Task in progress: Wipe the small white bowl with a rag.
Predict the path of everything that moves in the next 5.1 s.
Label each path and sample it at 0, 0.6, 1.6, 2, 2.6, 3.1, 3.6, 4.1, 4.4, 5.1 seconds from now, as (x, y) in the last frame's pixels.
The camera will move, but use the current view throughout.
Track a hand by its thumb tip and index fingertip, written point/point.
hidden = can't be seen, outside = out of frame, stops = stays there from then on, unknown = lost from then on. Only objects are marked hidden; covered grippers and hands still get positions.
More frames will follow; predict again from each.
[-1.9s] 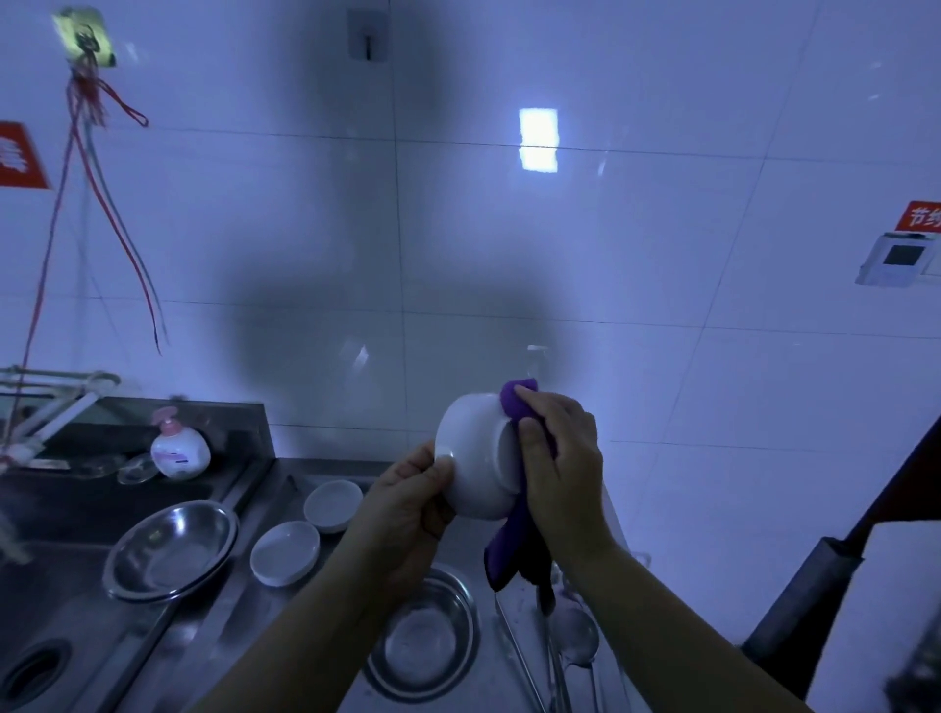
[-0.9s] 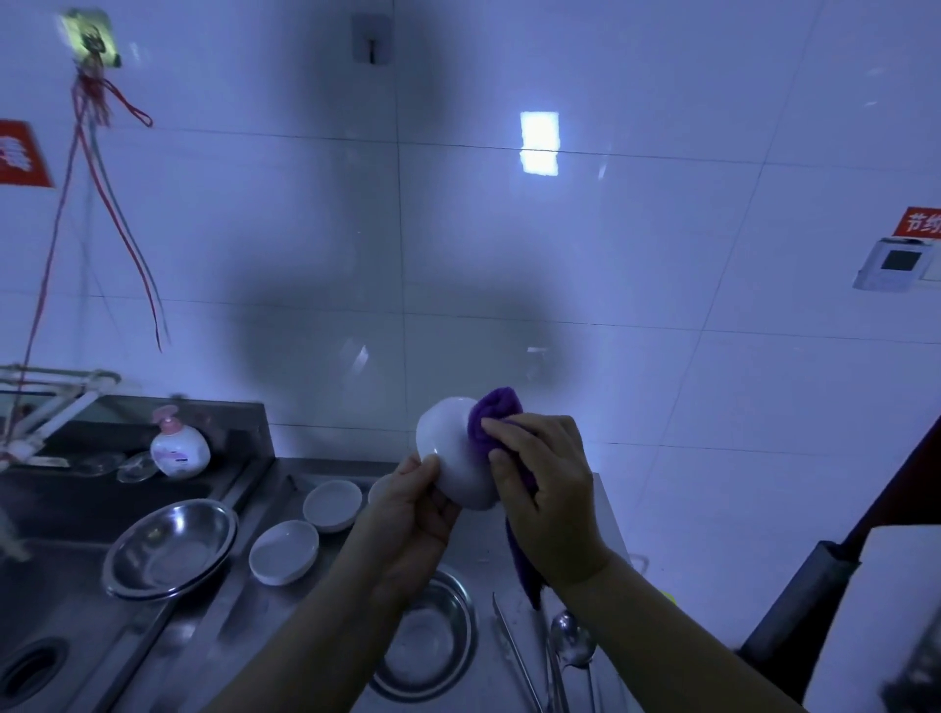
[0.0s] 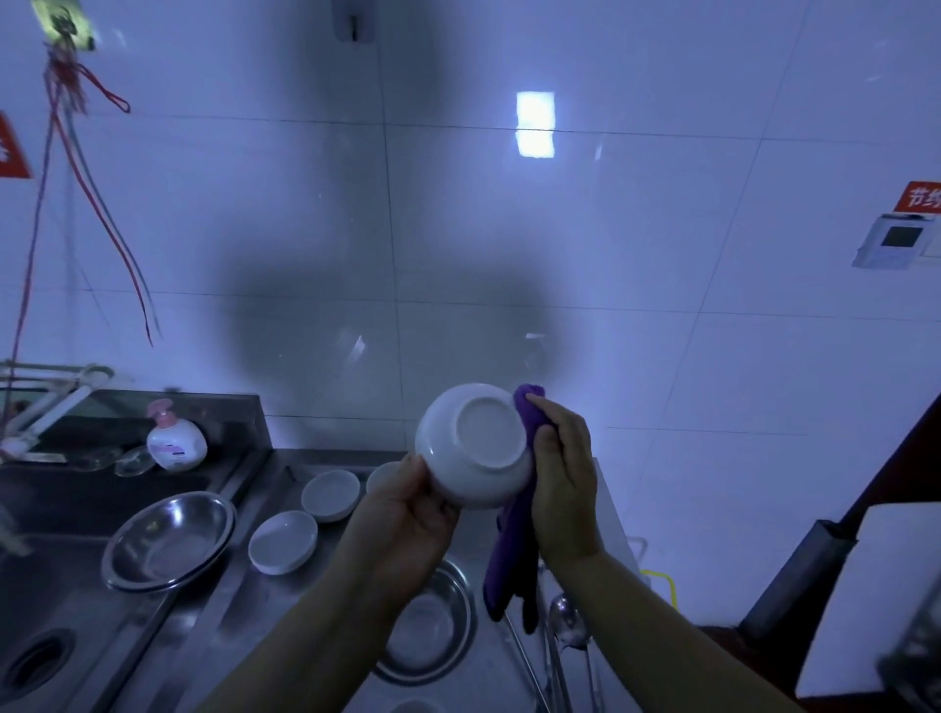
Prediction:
purple rag: (515, 529) (511, 620) (541, 651) (496, 613) (411, 587) (395, 593) (356, 600) (284, 538) (315, 470) (433, 445)
small white bowl: (473, 445) (450, 595) outside outside outside outside outside outside outside hidden
small white bowl: (282, 541) (282, 541) (282, 541) (282, 541) (282, 541) (280, 547) (255, 548) (237, 505) (299, 463) (430, 416)
left hand: (431, 452)/(457, 436) (429, 598)/(445, 590) outside (348, 619)/(353, 604) (269, 551)/(269, 562) (266, 573)/(262, 564) (247, 581)/(222, 555) (216, 502)/(203, 501) (263, 462)/(274, 472) (407, 429)/(404, 405)
right hand: (544, 428)/(531, 400) (462, 531)/(455, 546) (523, 565)/(503, 562) (490, 537)/(471, 533) (423, 525)/(407, 518) (410, 530)/(395, 524) (370, 529)/(352, 523) (290, 459)/(292, 448) (284, 513)/(284, 503) (403, 491)/(408, 458)

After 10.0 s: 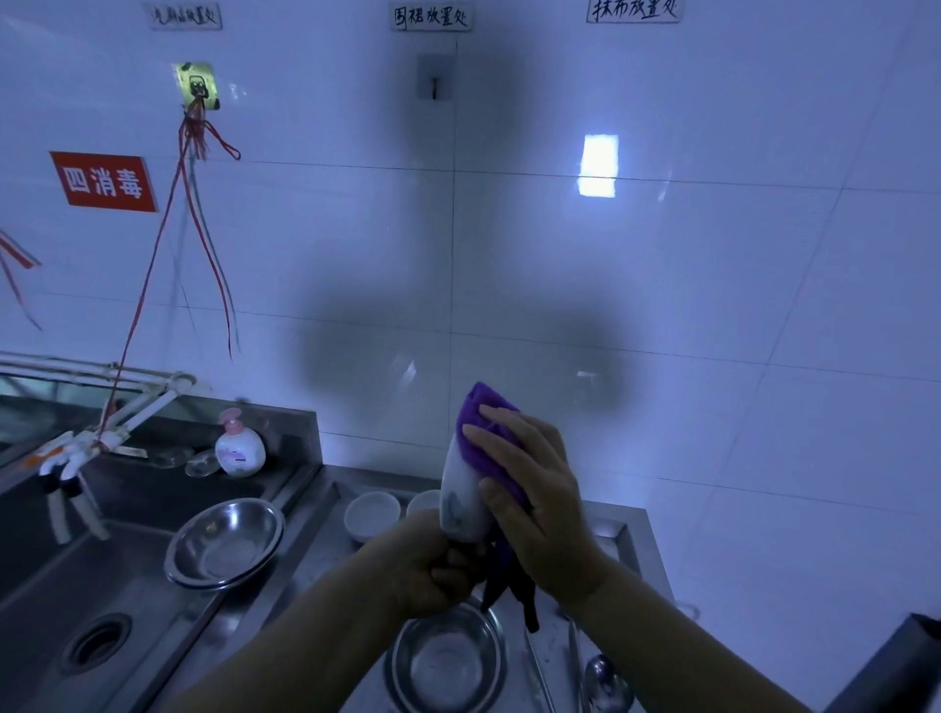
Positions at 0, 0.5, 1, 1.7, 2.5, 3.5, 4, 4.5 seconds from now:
purple rag: hidden hidden (548, 547) (551, 573) (554, 544) (493, 444) (518, 434) (540, 564)
small white bowl: hidden hidden (493, 492) (500, 491) (500, 479) (461, 443) (468, 455) (485, 494)

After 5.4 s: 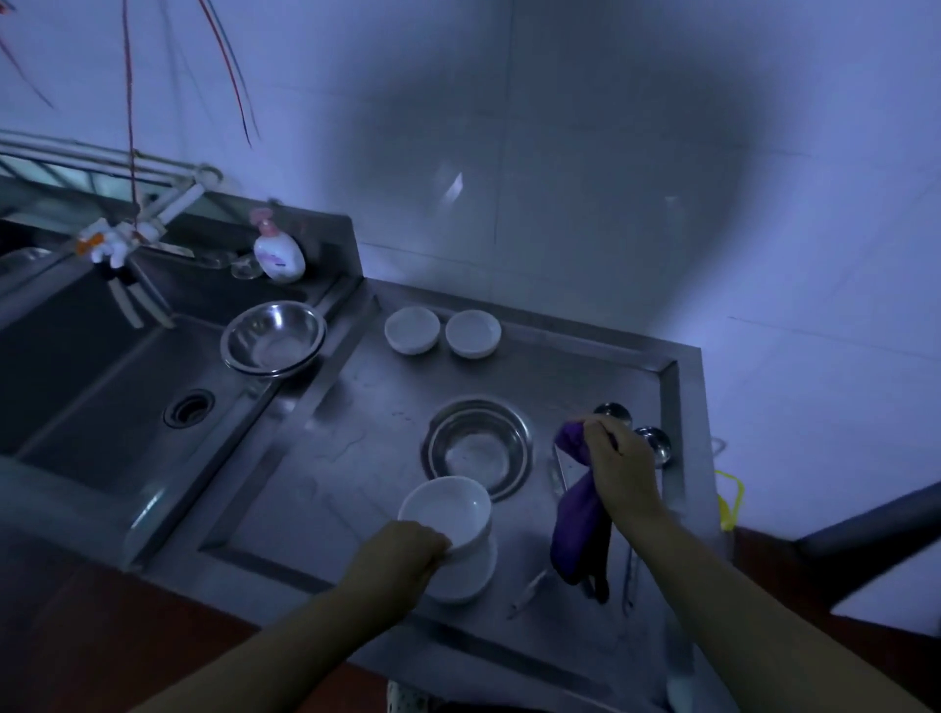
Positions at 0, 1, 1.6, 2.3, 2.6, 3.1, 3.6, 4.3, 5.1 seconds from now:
purple rag: (579, 522) (546, 477) (539, 430) (497, 411) (458, 389) (457, 349) (477, 298) (533, 297) (541, 330)
small white bowl: (472, 334) (472, 334) (472, 334) (441, 342) (393, 340) (393, 304) (495, 285) (557, 263) (532, 297)
left hand: (438, 563)/(440, 565) (441, 384)/(446, 377) (469, 338)/(466, 346) (412, 357)/(415, 337) (374, 361)/(363, 329) (384, 297)/(360, 288) (451, 259)/(461, 281) (523, 227)/(531, 214) (513, 264)/(554, 240)
right hand: (590, 426)/(566, 424) (583, 403)/(562, 391) (581, 383)/(564, 370) (538, 357)/(517, 345) (495, 326)/(471, 316) (473, 258)/(480, 247) (436, 362)/(432, 307) (482, 343)/(500, 297) (531, 354)/(520, 341)

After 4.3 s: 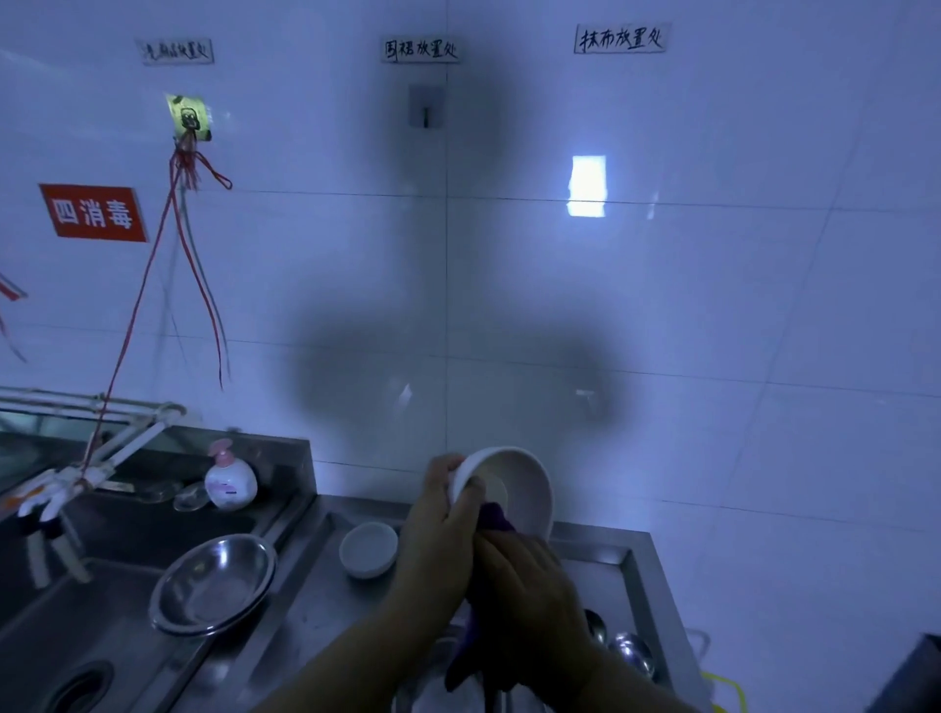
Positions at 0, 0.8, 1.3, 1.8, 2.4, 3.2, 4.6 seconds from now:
purple rag: (488, 537) (499, 565) (482, 566) (487, 565) (488, 569) (497, 585) (496, 597)
small white bowl: (503, 495) (487, 531) (505, 502) (502, 495) (493, 495) (499, 530) (467, 598)
left hand: (473, 477)/(477, 466) (469, 513)/(498, 488) (473, 483)/(503, 464) (473, 492)/(480, 466) (467, 511)/(464, 479) (474, 518)/(494, 486) (483, 554)/(493, 545)
right hand: (450, 586)/(461, 542) (494, 590)/(483, 579) (457, 596)/(459, 555) (442, 604)/(457, 549) (453, 583)/(461, 543) (482, 622)/(479, 584) (498, 636)/(481, 630)

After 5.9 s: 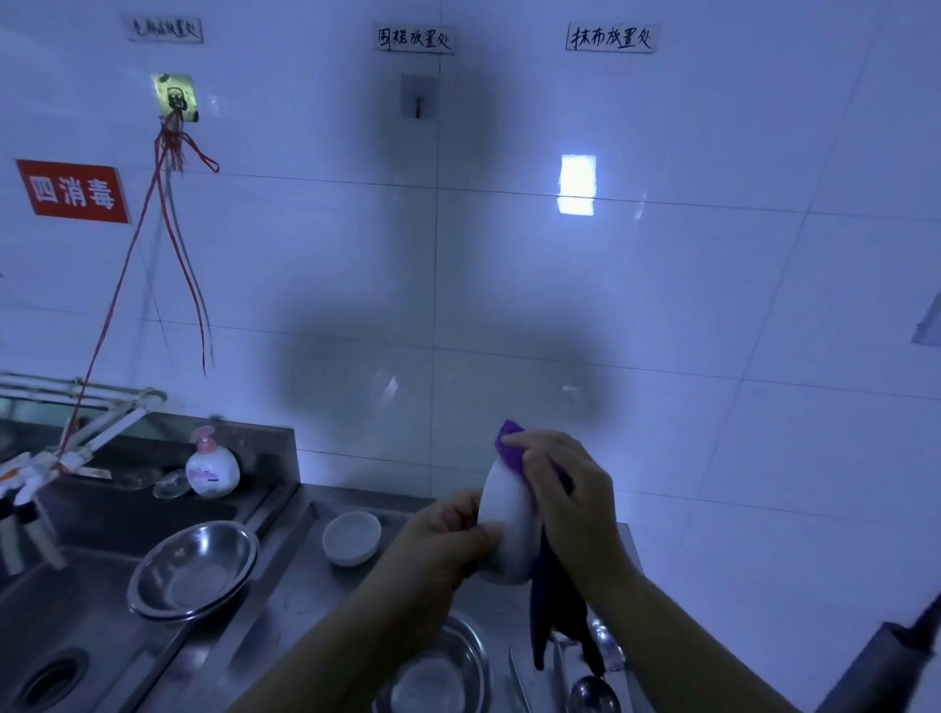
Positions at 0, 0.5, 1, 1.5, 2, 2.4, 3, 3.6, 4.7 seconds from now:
purple rag: (547, 566) (499, 476) (490, 525) (493, 458) (479, 499) (448, 455) (481, 467) (538, 561) outside
small white bowl: (509, 517) (482, 510) (453, 441) (437, 448) (430, 475) (423, 472) (450, 454) (475, 483) outside
left hand: (507, 531)/(519, 506) (477, 508)/(499, 490) (418, 443)/(441, 417) (399, 447)/(427, 427) (395, 469)/(420, 455) (421, 493)/(442, 478) (429, 470)/(481, 476) (425, 487)/(453, 466) outside
right hand: (530, 447)/(507, 446) (501, 450)/(478, 443) (512, 452)/(511, 415) (485, 474)/(475, 449) (469, 489)/(452, 475) (425, 498)/(411, 473) (432, 525)/(426, 496) (540, 444)/(517, 428) (555, 640)/(532, 641)

